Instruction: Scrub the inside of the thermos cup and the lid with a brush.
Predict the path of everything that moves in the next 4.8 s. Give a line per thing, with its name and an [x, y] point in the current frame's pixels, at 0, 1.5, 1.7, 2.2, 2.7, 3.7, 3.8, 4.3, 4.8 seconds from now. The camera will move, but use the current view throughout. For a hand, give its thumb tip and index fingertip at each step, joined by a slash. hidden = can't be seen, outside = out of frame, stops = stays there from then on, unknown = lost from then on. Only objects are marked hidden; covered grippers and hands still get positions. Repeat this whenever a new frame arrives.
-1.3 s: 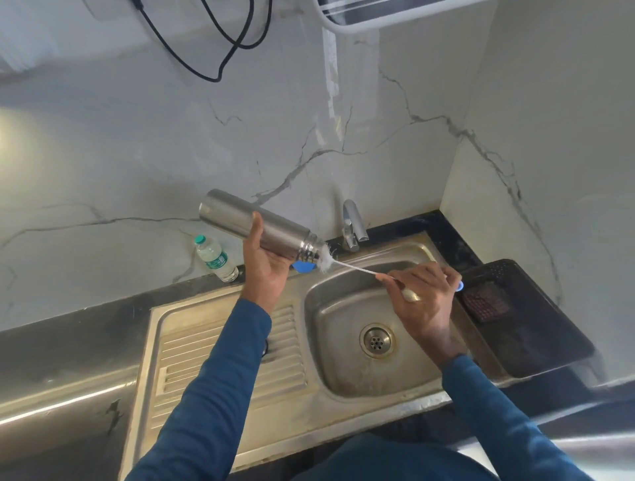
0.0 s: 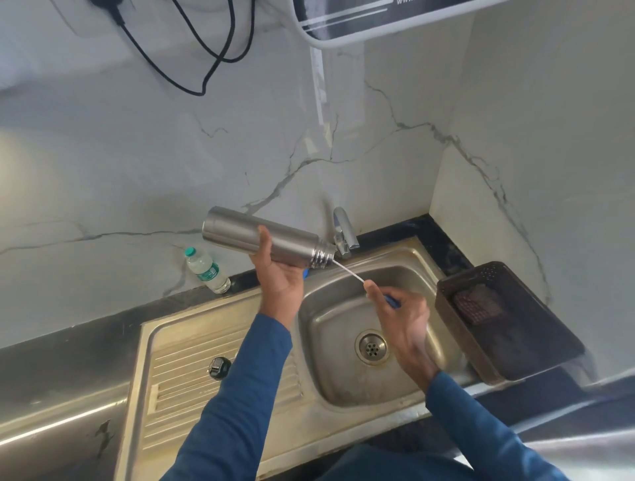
stainless steel thermos: [268, 239] [267, 241] [253, 238] [264, 236] [270, 238] [276, 239] [273, 235] [272, 234] [263, 232]
blue and white bottle brush: [341, 266] [337, 266] [347, 270] [350, 277] [341, 277] [339, 285] [335, 283] [336, 285] [346, 289]
left hand: [272, 224]/[271, 228] [267, 228]/[275, 233] [254, 225]/[262, 229] [264, 225]/[273, 227] [267, 228]/[280, 229] [277, 231]/[286, 232] [273, 229]/[282, 230] [274, 228]/[284, 230] [262, 224]/[276, 224]
right hand: [368, 282]/[370, 299] [371, 274]/[375, 277] [387, 281]/[394, 283] [381, 292]/[402, 321] [373, 296]/[393, 325] [363, 301]/[367, 316] [361, 304]/[364, 319] [358, 309]/[364, 320] [374, 315]/[382, 343]

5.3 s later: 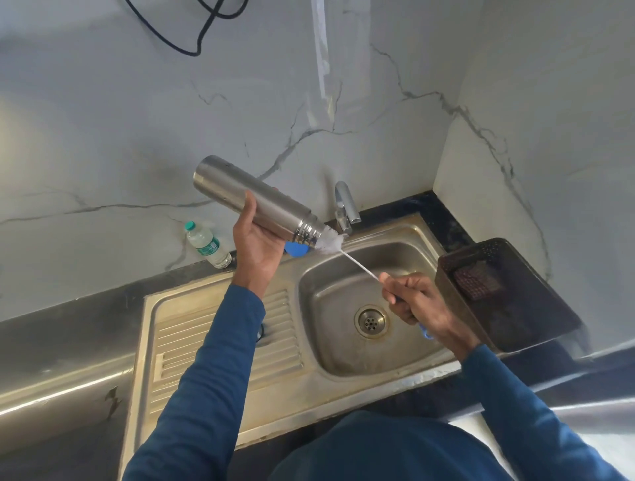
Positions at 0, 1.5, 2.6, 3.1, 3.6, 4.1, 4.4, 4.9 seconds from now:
stainless steel thermos: [258, 201] [285, 219] [285, 214] [275, 206] [285, 210] [276, 216] [282, 218] [290, 225]
blue and white bottle brush: [348, 256] [351, 252] [350, 257] [344, 253] [356, 259] [359, 270] [353, 258] [349, 264]
left hand: [259, 195]/[274, 193] [282, 210]/[293, 211] [285, 207]/[296, 209] [276, 200]/[284, 201] [293, 201]/[285, 200] [277, 206]/[286, 212] [279, 208]/[294, 211] [289, 211]/[294, 218]
right hand: [383, 275]/[394, 303] [376, 267]/[381, 266] [376, 272]/[381, 290] [377, 269]/[380, 293] [388, 272]/[398, 293] [393, 285]/[391, 305] [382, 274]/[387, 293] [369, 275]/[374, 288]

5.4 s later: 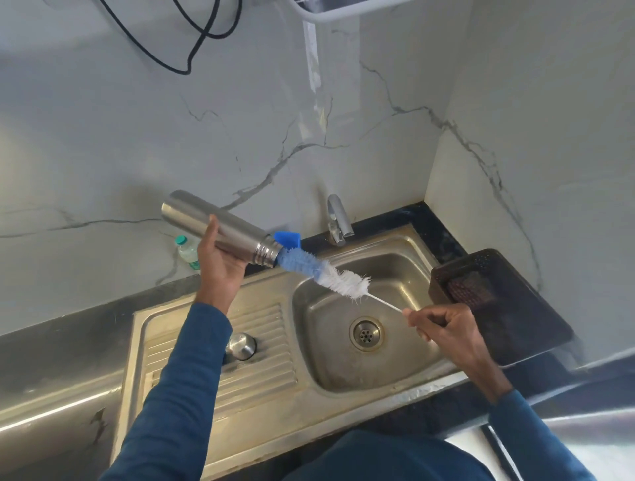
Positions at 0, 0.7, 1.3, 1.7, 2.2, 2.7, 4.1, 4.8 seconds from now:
stainless steel thermos: [220, 229] [227, 248] [316, 282] [294, 264] [297, 243] [293, 252] [302, 253] [286, 249]
blue and white bottle brush: [373, 297] [367, 264] [359, 267] [340, 275] [347, 273] [344, 291] [337, 265] [343, 287]
left hand: [221, 218]/[230, 220] [232, 235]/[237, 241] [308, 264]/[325, 269] [289, 246]/[298, 249] [286, 221]/[299, 224] [289, 226]/[292, 232] [297, 238]/[299, 234] [283, 230]/[282, 230]
right hand: [408, 311]/[413, 328] [398, 298]/[388, 300] [386, 306]/[373, 304] [372, 308]/[370, 332] [372, 306]/[395, 336] [370, 325]/[394, 349] [364, 290]/[379, 319] [370, 310]/[388, 341]

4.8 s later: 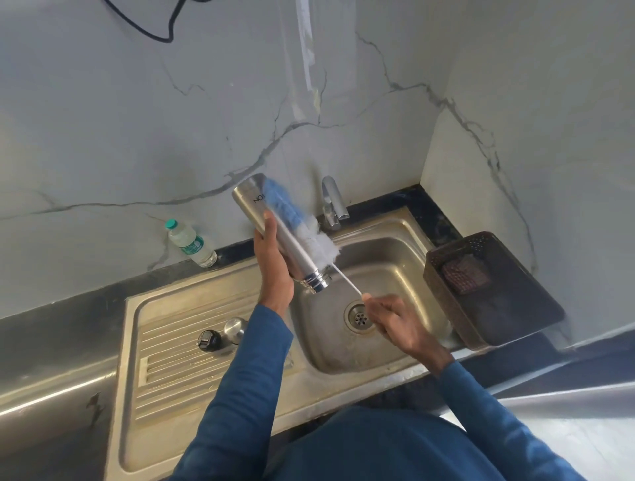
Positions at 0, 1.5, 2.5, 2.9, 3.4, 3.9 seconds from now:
stainless steel thermos: [280, 232] [291, 244] [296, 232] [313, 234] [315, 227] [318, 225]
blue and white bottle brush: [338, 271] [340, 264] [362, 277] [362, 252] [364, 245] [369, 241]
left hand: [277, 212]/[276, 213] [282, 227]/[292, 223] [304, 208]/[298, 216] [312, 217]/[310, 223] [302, 209]/[316, 215] [294, 211]/[318, 208]
right hand: [366, 293]/[384, 323] [366, 291]/[388, 315] [390, 304]/[418, 324] [389, 280]/[415, 306] [390, 273]/[413, 299] [395, 269]/[417, 297]

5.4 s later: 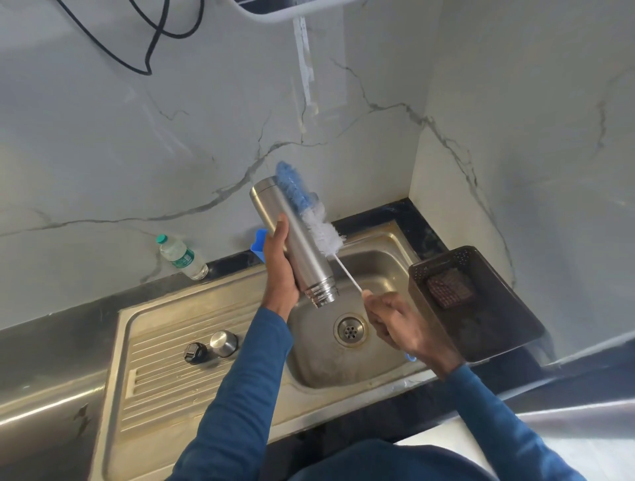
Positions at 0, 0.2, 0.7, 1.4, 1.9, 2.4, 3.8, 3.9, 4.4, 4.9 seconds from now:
stainless steel thermos: [295, 241] [271, 231] [299, 242] [296, 240] [308, 242] [295, 240] [298, 237] [308, 242] [304, 241] [314, 255]
blue and white bottle brush: [340, 263] [345, 294] [342, 257] [344, 268] [346, 252] [355, 295] [359, 294] [359, 275] [360, 288] [360, 285]
left hand: [290, 217]/[296, 221] [263, 211]/[273, 213] [285, 224]/[303, 224] [287, 214]/[300, 214] [289, 219]/[312, 221] [288, 218]/[306, 218] [276, 213]/[301, 212] [291, 214]/[317, 215] [286, 213]/[314, 214] [308, 222]/[326, 231]
right hand: [366, 291]/[383, 321] [373, 322]/[399, 348] [368, 285]/[386, 313] [368, 298]/[390, 326] [368, 281]/[386, 311] [379, 325]/[403, 350] [383, 321]/[409, 355] [379, 303]/[403, 337] [383, 315]/[408, 348] [384, 313]/[406, 345]

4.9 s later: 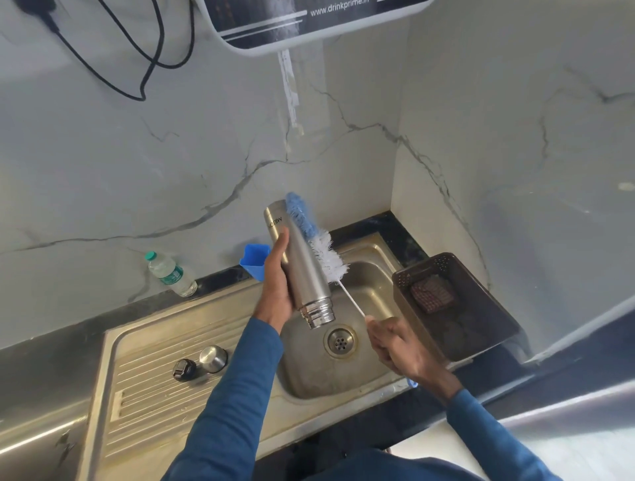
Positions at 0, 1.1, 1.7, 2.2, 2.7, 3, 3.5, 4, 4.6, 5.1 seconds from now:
stainless steel thermos: [300, 263] [275, 268] [248, 249] [256, 261] [248, 256] [249, 258] [245, 261] [237, 263] [248, 266] [268, 257]
blue and white bottle brush: [344, 289] [316, 246] [300, 241] [298, 259] [310, 262] [305, 257] [284, 268] [301, 275] [297, 261] [323, 262]
left hand: [293, 231]/[310, 240] [300, 272]/[280, 241] [274, 258]/[266, 225] [285, 265]/[279, 239] [273, 261]/[265, 227] [274, 266]/[268, 231] [273, 270]/[268, 237] [263, 272]/[254, 238] [274, 275]/[267, 238] [291, 269]/[287, 229]
right hand: [368, 315]/[389, 344] [345, 272]/[357, 304] [323, 261]/[341, 287] [323, 279]/[349, 304] [330, 282]/[354, 314] [327, 277]/[350, 306] [311, 286]/[331, 311] [323, 297]/[342, 320] [320, 284]/[335, 310] [341, 282]/[363, 313]

